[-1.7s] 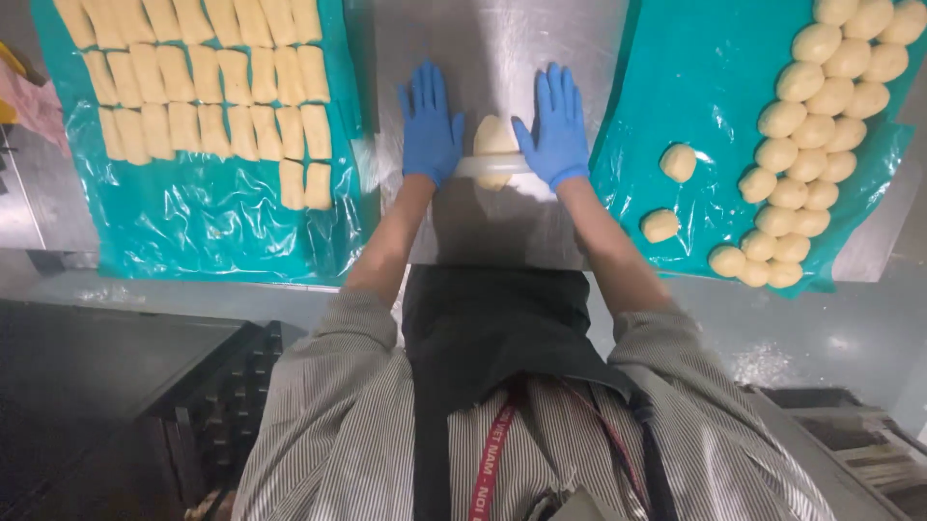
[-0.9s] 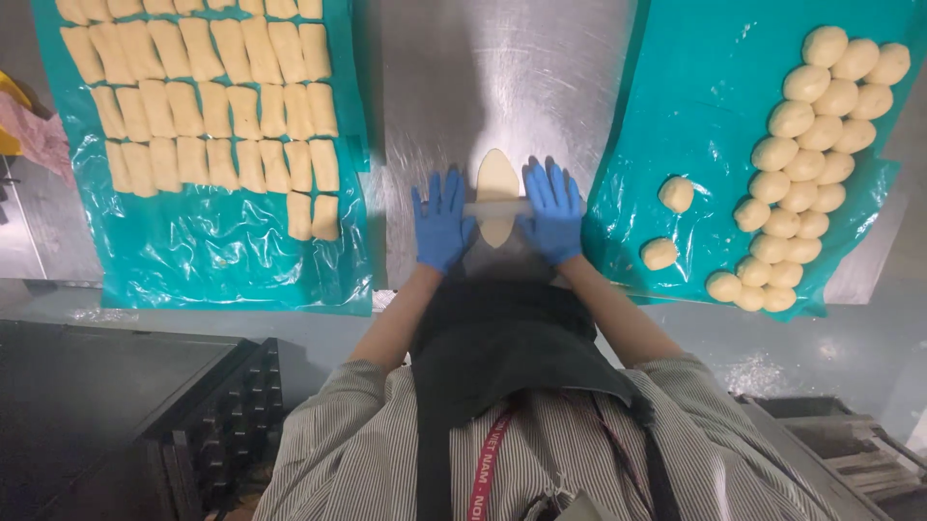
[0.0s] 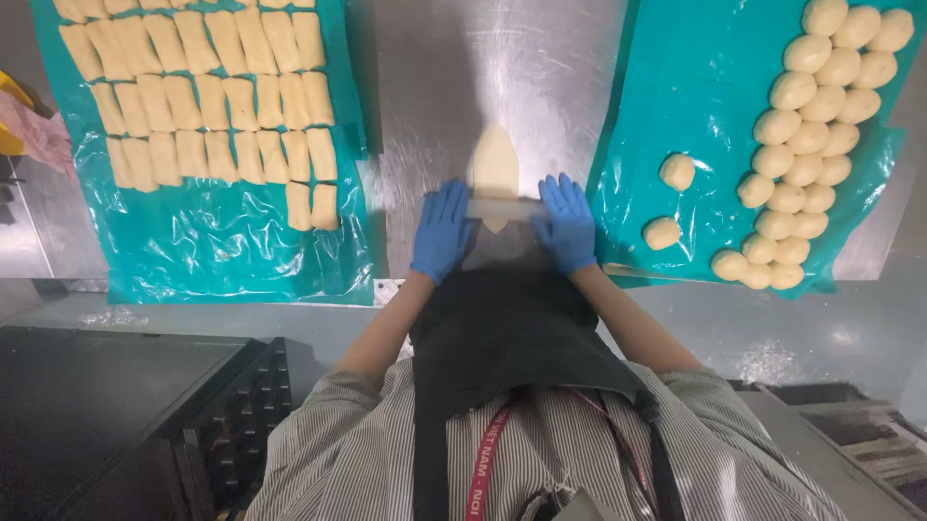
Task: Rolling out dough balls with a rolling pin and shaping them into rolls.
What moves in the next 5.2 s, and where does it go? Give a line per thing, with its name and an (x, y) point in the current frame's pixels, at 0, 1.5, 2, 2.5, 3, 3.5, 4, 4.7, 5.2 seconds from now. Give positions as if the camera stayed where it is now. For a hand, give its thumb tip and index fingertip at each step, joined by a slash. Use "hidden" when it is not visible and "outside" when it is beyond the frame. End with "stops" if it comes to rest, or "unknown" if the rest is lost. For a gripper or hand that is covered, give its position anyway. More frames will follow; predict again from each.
white plastic rolling pin: (503, 210) (370, 85) stops
pale yellow dough piece: (495, 177) (486, 198) (483, 203) (485, 203) (483, 205) (483, 195) (484, 191) (483, 184) (483, 182)
left hand: (471, 224)/(458, 189) (478, 174)/(479, 147) (477, 179)/(477, 160) (472, 203)/(471, 177) (484, 247)/(472, 176) (482, 213)/(464, 155) (483, 209)/(459, 143) (475, 198)/(473, 165) (472, 190)/(473, 157)
right hand: (532, 216)/(542, 182) (489, 170)/(491, 130) (492, 173)/(483, 155) (502, 186)/(498, 158) (487, 240)/(487, 173) (485, 206)/(491, 152) (486, 221)/(486, 157) (492, 203)/(488, 166) (492, 193)/(488, 166)

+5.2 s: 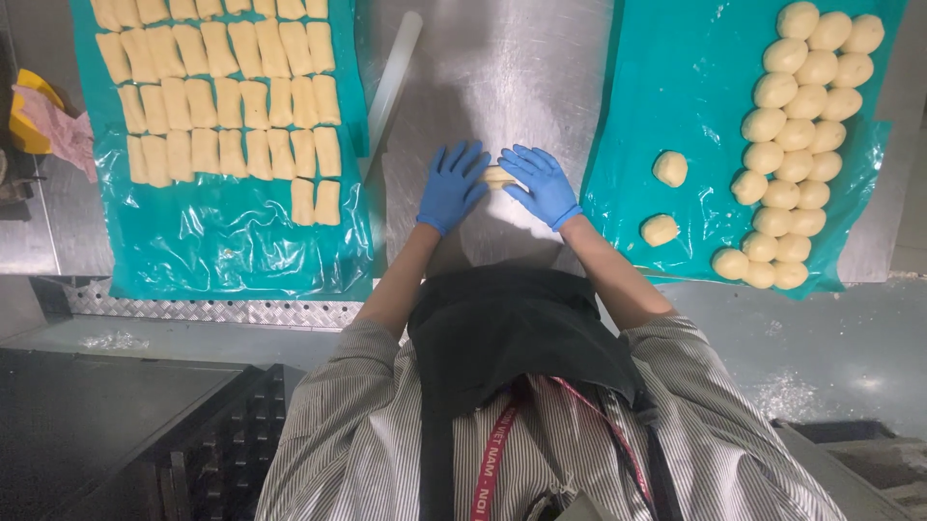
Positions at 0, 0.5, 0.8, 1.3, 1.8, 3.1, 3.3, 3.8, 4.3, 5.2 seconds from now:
pale yellow dough piece: (495, 177) (494, 177) (495, 177) (493, 181) (484, 197) (322, 157) (262, 188) (275, 193) (285, 201) (285, 201)
pale yellow dough piece: (763, 124) (763, 124) (763, 124) (763, 124) (763, 124) (763, 124) (763, 124) (763, 124) (763, 124) (855, 143)
left hand: (484, 185)/(485, 153) (484, 186)/(487, 162) (480, 178)/(479, 163) (488, 180)/(485, 175) (487, 201)/(499, 178) (315, 158)/(306, 146) (257, 178)/(249, 169) (270, 184)/(263, 182) (409, 170)/(409, 154) (457, 179)/(461, 161)
right hand: (504, 187)/(500, 160) (503, 185)/(497, 167) (508, 177)/(500, 163) (490, 186)/(492, 174) (495, 206)/(488, 194) (487, 177)/(494, 147) (487, 181)/(493, 153) (489, 196)/(487, 166) (728, 156)/(752, 139) (884, 150)/(883, 139)

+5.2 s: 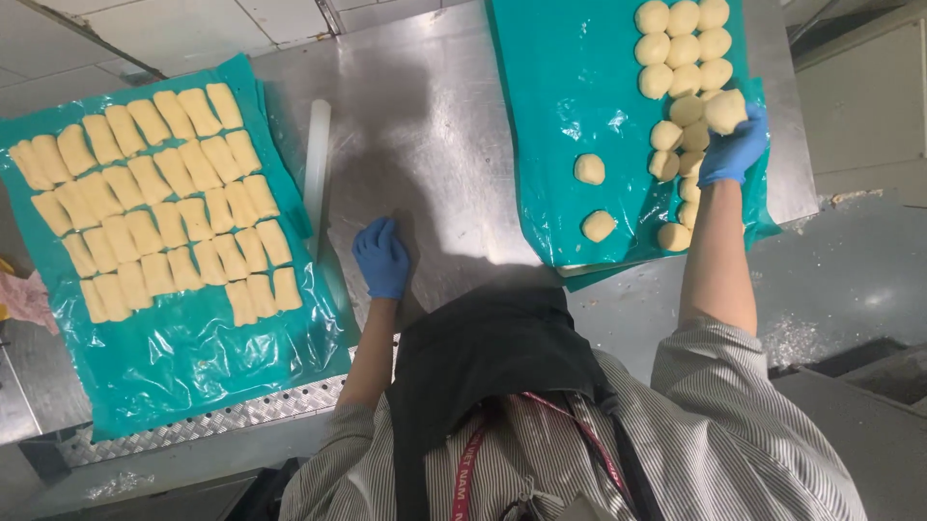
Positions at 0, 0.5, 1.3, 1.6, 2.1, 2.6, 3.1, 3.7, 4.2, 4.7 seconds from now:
white plastic rolling pin: (316, 177) (316, 177) (316, 177) (316, 177) (316, 177) (371, 179) (427, 213) (430, 221) (403, 164) (420, 170)
pale yellow dough piece: (726, 111) (439, 212) (432, 227) (433, 225) (434, 222) (431, 231) (431, 231) (432, 219) (419, 171) (430, 197)
left hand: (393, 237)/(392, 220) (427, 219)/(423, 208) (429, 236)/(416, 213) (429, 240)/(422, 218) (424, 231)/(418, 212) (374, 207)/(349, 175) (410, 232)/(400, 212) (410, 228)/(381, 194) (371, 149)/(340, 122) (364, 139)/(341, 118)
right hand: (751, 111)/(747, 101) (437, 223)/(434, 195) (445, 227)/(425, 210) (445, 228)/(430, 202) (444, 231)/(432, 207) (458, 214)/(446, 190) (465, 209)/(438, 189) (449, 214)/(447, 173) (425, 164)/(408, 136) (445, 227)/(435, 216)

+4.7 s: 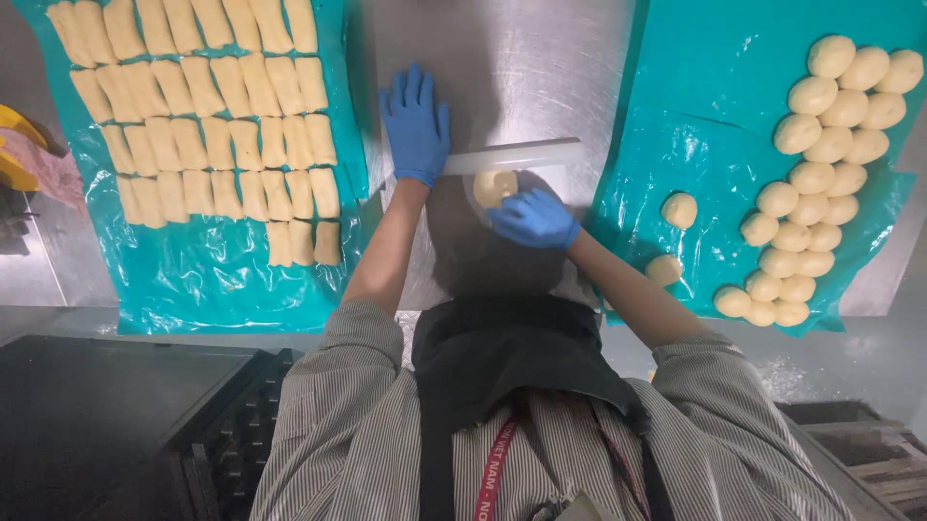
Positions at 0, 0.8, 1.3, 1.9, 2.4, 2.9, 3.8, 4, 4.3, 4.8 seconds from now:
white plastic rolling pin: (495, 159) (491, 181) (497, 234) (503, 202) (490, 158) (495, 198) (487, 201) (474, 167) (481, 126) (463, 160)
left hand: (445, 106)/(426, 75) (463, 135)/(453, 94) (474, 233)/(450, 191) (477, 210)/(453, 171) (463, 120)/(432, 69) (464, 138)/(429, 96) (466, 204)/(446, 169) (441, 137)/(413, 94) (451, 138)/(452, 113) (480, 169)/(481, 141)
right hand: (502, 225)/(496, 211) (509, 126)/(503, 91) (517, 232)/(529, 188) (524, 198)/(540, 149) (520, 162)/(506, 137) (512, 143)/(517, 98) (508, 188)/(513, 140) (493, 117)/(503, 67) (500, 109)/(488, 79) (494, 161)/(485, 139)

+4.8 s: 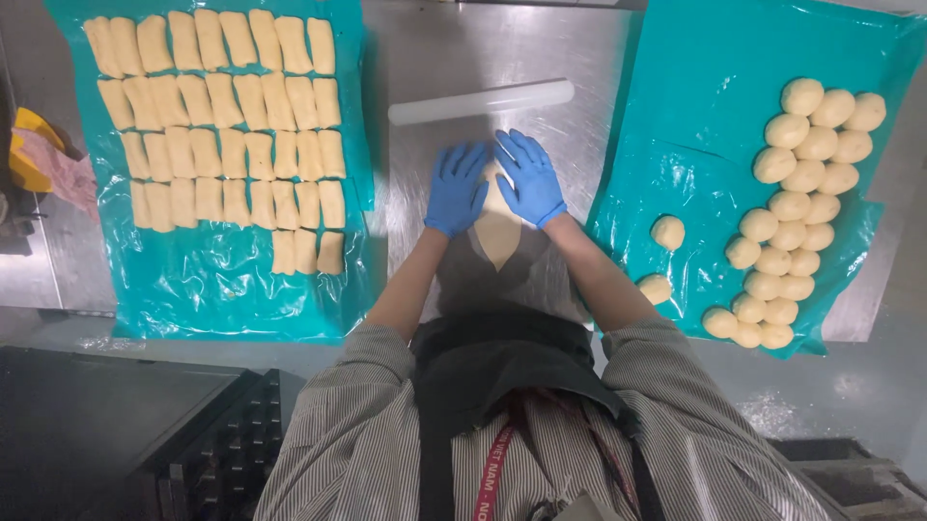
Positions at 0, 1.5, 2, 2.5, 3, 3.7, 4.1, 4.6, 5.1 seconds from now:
pale yellow dough piece: (497, 217) (493, 220) (489, 220) (487, 227) (486, 206) (487, 203) stops
left hand: (487, 186)/(489, 160) (480, 211)/(484, 196) (469, 212)/(477, 194) (486, 264)/(479, 193) (486, 231)/(474, 180) (483, 224)/(464, 175) (476, 218)/(463, 177) (471, 213)/(467, 183) (469, 209)/(467, 187)
right hand: (501, 178)/(493, 157) (497, 207)/(489, 190) (503, 199)/(493, 188) (487, 256)/(482, 192) (486, 228)/(486, 181) (489, 227)/(486, 178) (489, 217)/(485, 177) (491, 212)/(486, 179) (495, 205)/(487, 181)

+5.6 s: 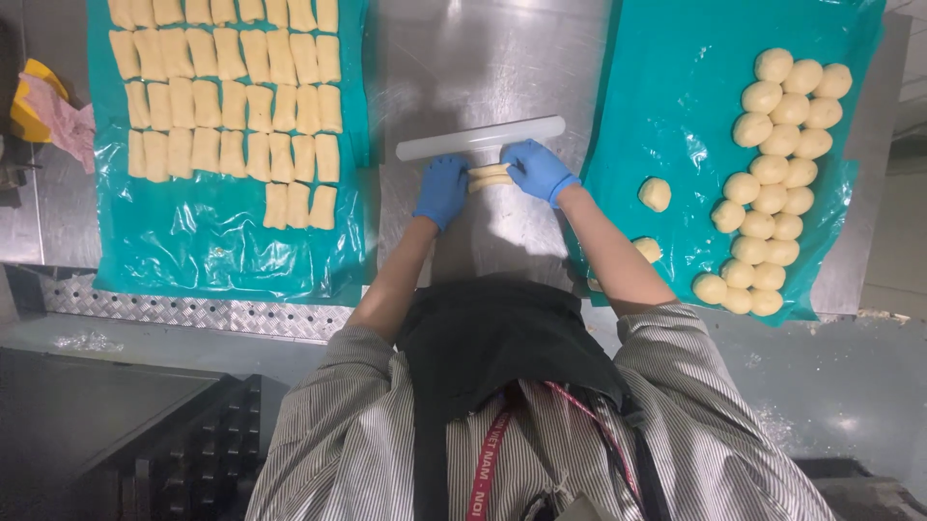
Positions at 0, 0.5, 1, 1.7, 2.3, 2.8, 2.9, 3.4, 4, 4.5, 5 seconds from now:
white plastic rolling pin: (481, 139) (481, 139) (481, 139) (481, 139) (481, 139) (487, 227) (487, 227) (487, 229) (488, 229) (484, 232) (509, 201)
pale yellow dough piece: (490, 177) (484, 172) (489, 188) (470, 179) (404, 169) (233, 200) (242, 201) (246, 198) (251, 198) (245, 211) (272, 213)
left hand: (466, 175)/(466, 171) (476, 177)/(471, 169) (477, 186)/(480, 180) (465, 181)/(471, 171) (402, 177)/(404, 164) (226, 193)/(226, 186) (234, 193)/(232, 186) (244, 183)/(241, 182) (252, 194)/(238, 185) (248, 207)/(234, 211) (449, 202)/(448, 191)
right hand: (508, 171)/(507, 161) (496, 169)/(494, 162) (492, 196)/(490, 184) (476, 179)/(491, 163) (465, 190)/(466, 149) (468, 220)/(463, 200) (469, 219)/(463, 200) (469, 220)/(464, 204) (472, 217)/(467, 203) (468, 224)/(462, 205) (566, 203)/(575, 181)

